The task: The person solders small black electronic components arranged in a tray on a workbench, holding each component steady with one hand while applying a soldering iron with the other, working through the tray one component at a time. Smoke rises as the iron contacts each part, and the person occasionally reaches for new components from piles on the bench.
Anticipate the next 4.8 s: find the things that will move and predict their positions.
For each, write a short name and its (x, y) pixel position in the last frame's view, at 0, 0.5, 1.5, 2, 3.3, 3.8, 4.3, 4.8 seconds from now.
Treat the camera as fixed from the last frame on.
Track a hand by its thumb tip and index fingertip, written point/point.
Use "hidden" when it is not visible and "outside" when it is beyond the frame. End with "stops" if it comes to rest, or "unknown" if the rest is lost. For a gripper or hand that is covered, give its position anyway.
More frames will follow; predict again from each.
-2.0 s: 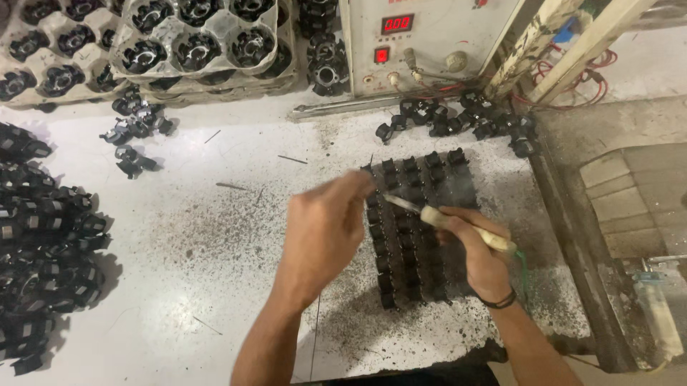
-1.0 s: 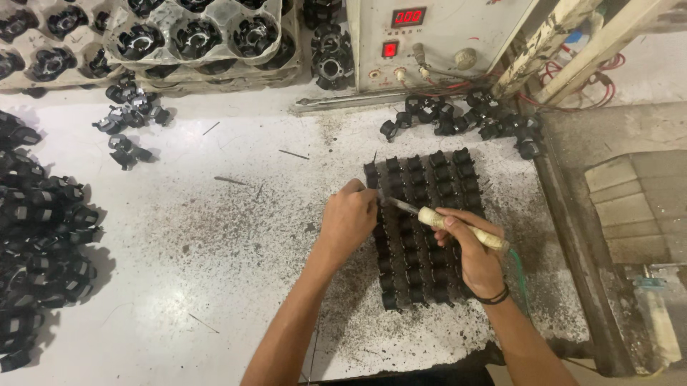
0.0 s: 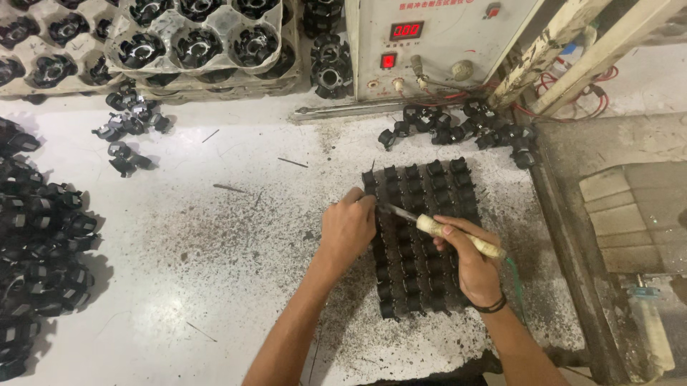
soldering iron with cream handle: (437, 228) (436, 217) (437, 213) (433, 215) (429, 197) (431, 197) (431, 197) (434, 192)
thin solder wire: (317, 350) (308, 325) (301, 357) (300, 355) (300, 339) stops
left hand: (369, 208)/(370, 207) (347, 161)/(359, 153) (370, 196)/(370, 198) (368, 191)/(371, 189) (359, 184)/(367, 177) (368, 176)/(372, 176) stops
right hand: (448, 228)/(440, 217) (446, 217)/(438, 206) (448, 214)/(439, 205) (443, 215)/(436, 205) (438, 200)/(432, 190) (441, 197)/(433, 189) stops

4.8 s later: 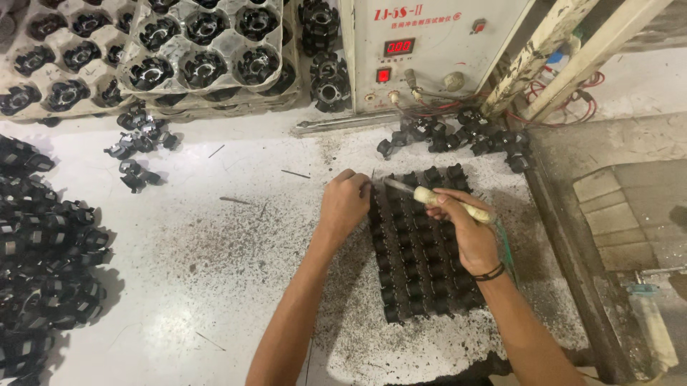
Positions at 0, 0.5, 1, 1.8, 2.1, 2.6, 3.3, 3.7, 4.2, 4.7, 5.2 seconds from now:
soldering iron with cream handle: (433, 198) (452, 192) (445, 199) (447, 199) (447, 199) (454, 212) (454, 211) (453, 210) (476, 209) (457, 227) (461, 224)
thin solder wire: (310, 348) (311, 347) (323, 355) (329, 354) (328, 355) (329, 351) (329, 357) (329, 356) (328, 357) (326, 373) (326, 373)
left hand: (367, 185)/(368, 183) (367, 143)/(374, 133) (378, 186)/(385, 180) (382, 183)/(388, 182) (383, 182)/(385, 180) (383, 196)/(389, 189) (386, 199)/(388, 198) (385, 197)/(389, 195) (382, 195)/(381, 190) (389, 211)/(392, 207) (389, 212)/(393, 209)
right hand: (440, 200)/(432, 192) (463, 193)/(456, 185) (455, 200)/(448, 190) (460, 199)/(453, 190) (456, 200)/(449, 191) (464, 213)/(458, 203) (466, 209)/(457, 201) (465, 209)/(457, 200) (483, 210)/(475, 200) (470, 225)/(461, 217) (471, 223)/(463, 214)

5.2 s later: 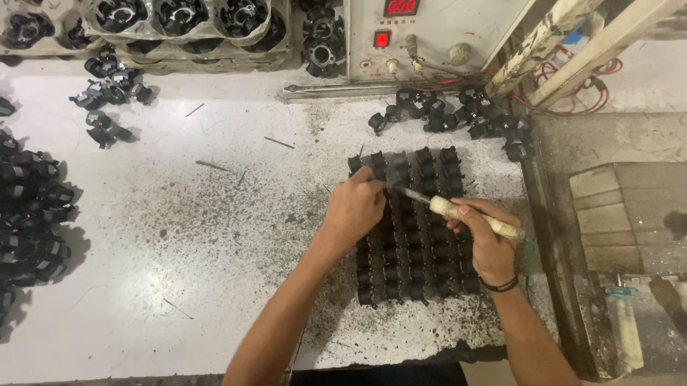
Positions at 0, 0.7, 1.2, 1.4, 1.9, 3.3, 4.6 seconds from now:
soldering iron with cream handle: (451, 210) (446, 211) (451, 229) (449, 225) (455, 223) (452, 243) (475, 258)
left hand: (378, 191)/(382, 188) (379, 187)/(380, 182) (375, 207)/(384, 200) (378, 205)/(383, 200) (380, 206)/(383, 203) (382, 221)/(384, 218) (374, 225)/(372, 222)
right hand: (461, 210)/(454, 200) (457, 210)/(450, 200) (460, 231)/(454, 219) (462, 224)/(454, 215) (466, 225)/(457, 215) (466, 243)/(457, 233) (487, 260)/(477, 247)

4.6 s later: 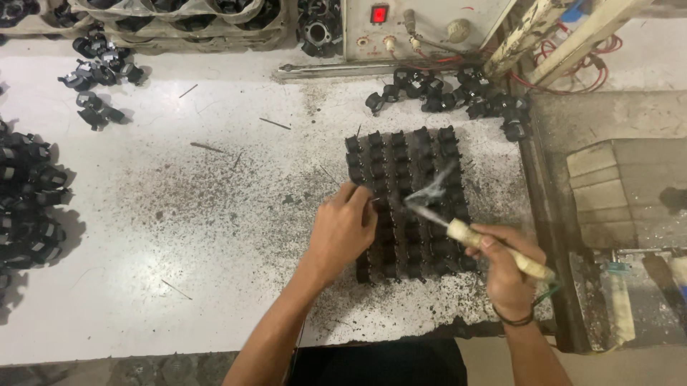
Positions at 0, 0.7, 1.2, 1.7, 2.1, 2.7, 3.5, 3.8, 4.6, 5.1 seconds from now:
soldering iron with cream handle: (472, 238) (456, 244) (459, 246) (466, 239) (457, 245) (460, 271) (462, 264) (458, 267) (463, 292) (460, 288)
left hand: (372, 207)/(370, 203) (378, 226)/(387, 214) (379, 222)/(385, 215) (383, 216)/(381, 213) (382, 217)/(383, 214) (377, 240)/(384, 228) (383, 243)/(388, 232) (380, 240)/(387, 231) (375, 253)/(382, 244) (384, 256)/(388, 250)
right hand: (485, 240)/(475, 227) (473, 243)/(462, 235) (472, 249)/(464, 239) (479, 242)/(471, 231) (470, 247)/(462, 237) (479, 274)/(470, 260) (478, 269)/(468, 258) (480, 271)/(470, 259) (481, 297)/(474, 284) (479, 293)/(468, 282)

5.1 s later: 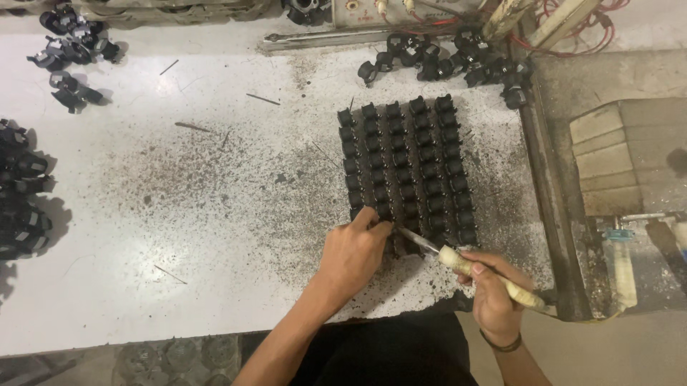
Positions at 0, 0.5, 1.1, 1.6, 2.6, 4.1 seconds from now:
soldering iron with cream handle: (460, 263) (463, 266) (451, 272) (459, 296) (459, 291) (475, 290)
left hand: (382, 234)/(386, 228) (379, 234)/(386, 226) (381, 227)/(383, 224) (379, 253)/(386, 243) (383, 257)/(389, 244) (399, 257)/(405, 245)
right hand: (480, 267)/(468, 256) (476, 275)/(468, 261) (469, 277)/(461, 265) (473, 303)/(466, 287) (474, 301)/(467, 287) (496, 297)/(485, 281)

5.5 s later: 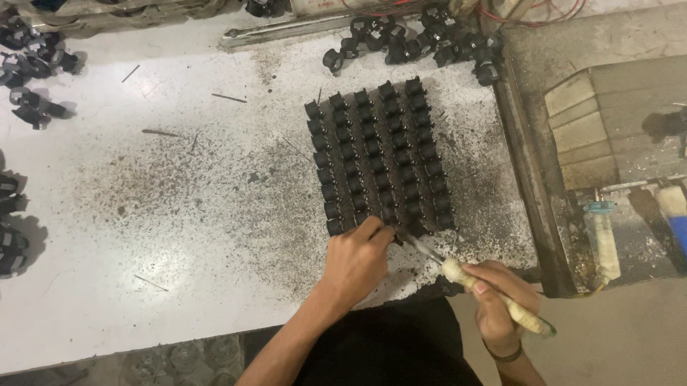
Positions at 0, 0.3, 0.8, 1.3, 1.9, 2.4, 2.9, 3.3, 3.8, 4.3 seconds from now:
soldering iron with cream handle: (463, 276) (495, 261) (462, 257) (462, 256) (467, 253) (477, 238) (458, 236) (462, 229) (464, 229) (480, 217)
left hand: (374, 246)/(388, 232) (373, 245)/(387, 233) (374, 227)/(385, 214) (382, 226)/(389, 214) (381, 222)/(387, 214) (355, 218)/(378, 201) (378, 210)/(385, 197) (381, 210)/(389, 195) (378, 204)/(385, 196) (381, 201)/(380, 198)
right hand: (480, 286)/(471, 266) (516, 269)/(506, 252) (481, 264)/(471, 246) (480, 261)/(471, 246) (481, 260)/(474, 246) (501, 242)/(491, 227) (476, 239)/(465, 226) (484, 231)/(471, 220) (483, 235)/(472, 219) (500, 223)/(489, 208)

